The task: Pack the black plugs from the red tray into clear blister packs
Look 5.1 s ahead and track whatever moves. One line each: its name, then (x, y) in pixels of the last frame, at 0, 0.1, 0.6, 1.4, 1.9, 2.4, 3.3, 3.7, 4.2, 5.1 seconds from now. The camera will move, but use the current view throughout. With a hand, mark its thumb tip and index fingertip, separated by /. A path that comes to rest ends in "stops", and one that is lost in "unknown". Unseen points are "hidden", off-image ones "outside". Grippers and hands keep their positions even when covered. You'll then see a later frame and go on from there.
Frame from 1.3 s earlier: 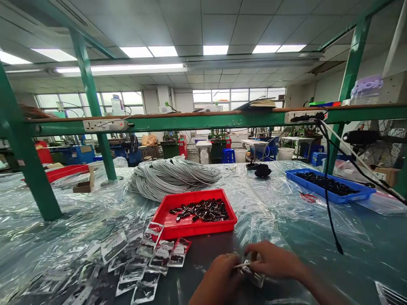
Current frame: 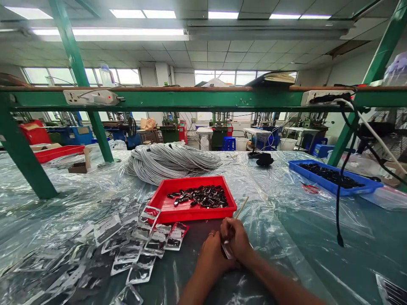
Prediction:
clear and silver blister pack: (227, 249) (228, 251) (232, 251) (231, 254) (229, 254) (231, 255) (227, 247) (208, 227) (205, 230) (199, 236)
thin wooden stick: (240, 212) (239, 212) (243, 210) (242, 213) (236, 218) (246, 211) (244, 207) (251, 235) stops
left hand: (237, 266)/(226, 240) (235, 260)/(226, 241) (235, 269)/(224, 244) (234, 267)/(226, 245) (234, 266)/(227, 249) (235, 269)/(225, 246) (230, 260)/(222, 244) (206, 218)/(207, 221) (198, 215)/(199, 221) (199, 216)/(197, 226)
right hand: (226, 219)/(228, 235) (225, 220)/(227, 237) (231, 222)/(237, 235) (229, 223)/(235, 238) (225, 230)/(232, 245) (235, 220)/(239, 231) (237, 226)/(244, 234) (240, 230)/(231, 223) (197, 222)/(193, 221) (206, 220)/(202, 220)

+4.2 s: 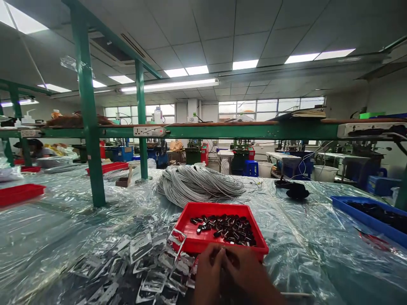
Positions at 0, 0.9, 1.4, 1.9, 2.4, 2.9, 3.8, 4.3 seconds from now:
clear and silver blister pack: (233, 273) (226, 279) (228, 280) (230, 283) (227, 279) (224, 273) (230, 253) (228, 261)
left hand: (228, 250)/(228, 258) (228, 252)/(224, 265) (233, 255)/(228, 266) (231, 254)/(228, 266) (228, 251)/(229, 259) (221, 251)/(221, 260) (225, 247)/(227, 256) (226, 247)/(224, 259)
right hand: (224, 260)/(220, 257) (233, 259)/(229, 258) (234, 260)/(227, 257) unknown

